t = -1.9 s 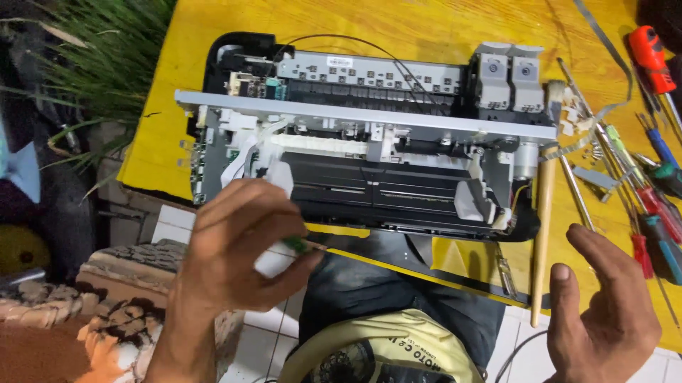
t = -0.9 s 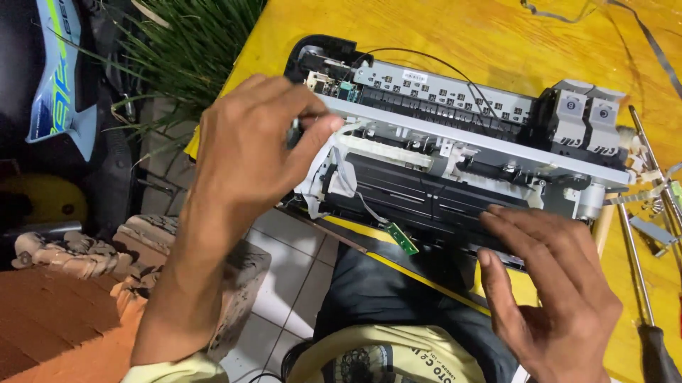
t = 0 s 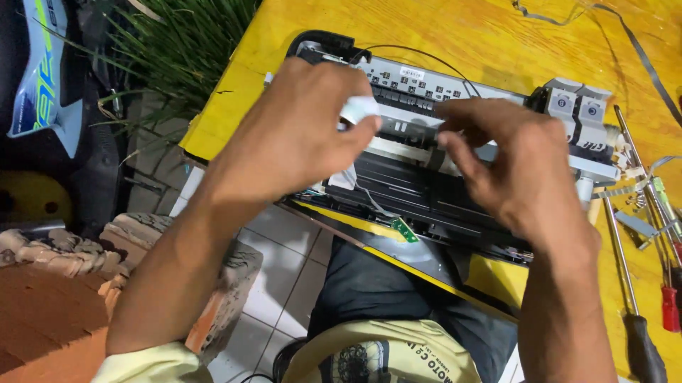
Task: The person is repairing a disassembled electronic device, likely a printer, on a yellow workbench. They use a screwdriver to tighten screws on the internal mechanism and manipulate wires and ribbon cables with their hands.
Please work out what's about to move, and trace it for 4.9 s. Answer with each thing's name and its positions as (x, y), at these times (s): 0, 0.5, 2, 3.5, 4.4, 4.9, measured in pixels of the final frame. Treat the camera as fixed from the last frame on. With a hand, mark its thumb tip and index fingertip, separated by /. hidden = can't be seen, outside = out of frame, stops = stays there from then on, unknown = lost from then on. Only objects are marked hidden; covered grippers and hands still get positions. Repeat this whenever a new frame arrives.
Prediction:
white ribbon cables: (358, 113) (365, 188) (364, 170) (363, 185) stops
left hand: (378, 113)/(361, 108) (334, 157)/(341, 122) (349, 121)/(355, 93) (399, 135)/(410, 111) (387, 124)/(404, 105) (379, 120)/(400, 108)
right hand: (443, 137)/(435, 113) (391, 180)/(380, 170) (412, 203)/(389, 174) (393, 217)/(384, 184) stops

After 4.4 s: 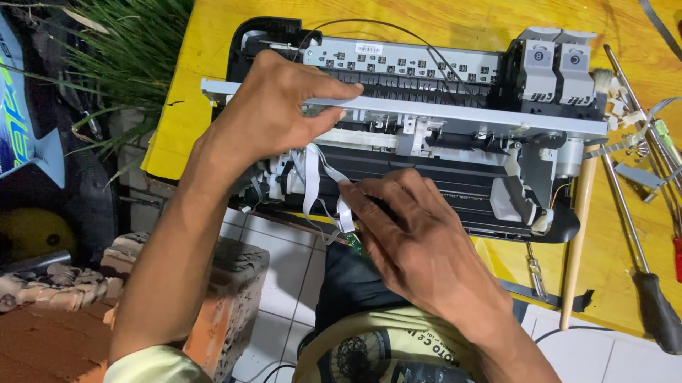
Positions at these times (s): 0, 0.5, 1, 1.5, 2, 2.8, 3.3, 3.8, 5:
left hand: (345, 113)/(358, 90) (337, 110)/(355, 94) (342, 107)/(355, 92) (341, 107)/(357, 91) (343, 111)/(355, 92) (343, 113)/(362, 92) (341, 112)/(360, 95) (339, 119)/(358, 99) (354, 125)/(365, 99)
right hand: (356, 224)/(344, 184) (358, 219)/(344, 184) (353, 219)/(343, 181) (374, 241)/(366, 194) (430, 130)/(432, 85) (438, 123)/(434, 99) (420, 121)/(445, 113) (417, 127)/(442, 118) (456, 117)/(452, 123)

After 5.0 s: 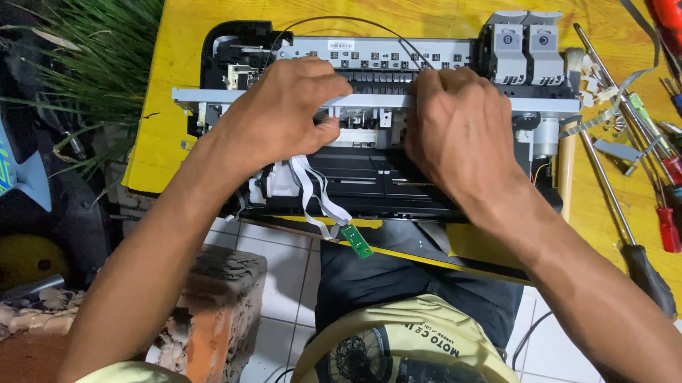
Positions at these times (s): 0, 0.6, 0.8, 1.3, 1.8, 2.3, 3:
white ribbon cables: (317, 197) (317, 197) (317, 197) (317, 197) (317, 197) (317, 197) (213, 50)
left hand: (335, 120)/(344, 93) (335, 117)/(336, 100) (336, 116)/(337, 99) (340, 119)/(342, 95) (338, 115)/(338, 97) (366, 171)/(380, 106) (217, 42)/(204, 6)
right hand: (435, 103)/(431, 109) (474, 110)/(442, 88) (472, 110)/(446, 90) (465, 110)/(443, 90) (434, 120)/(447, 114) (507, 119)/(518, 83) (482, 220)/(541, 152)

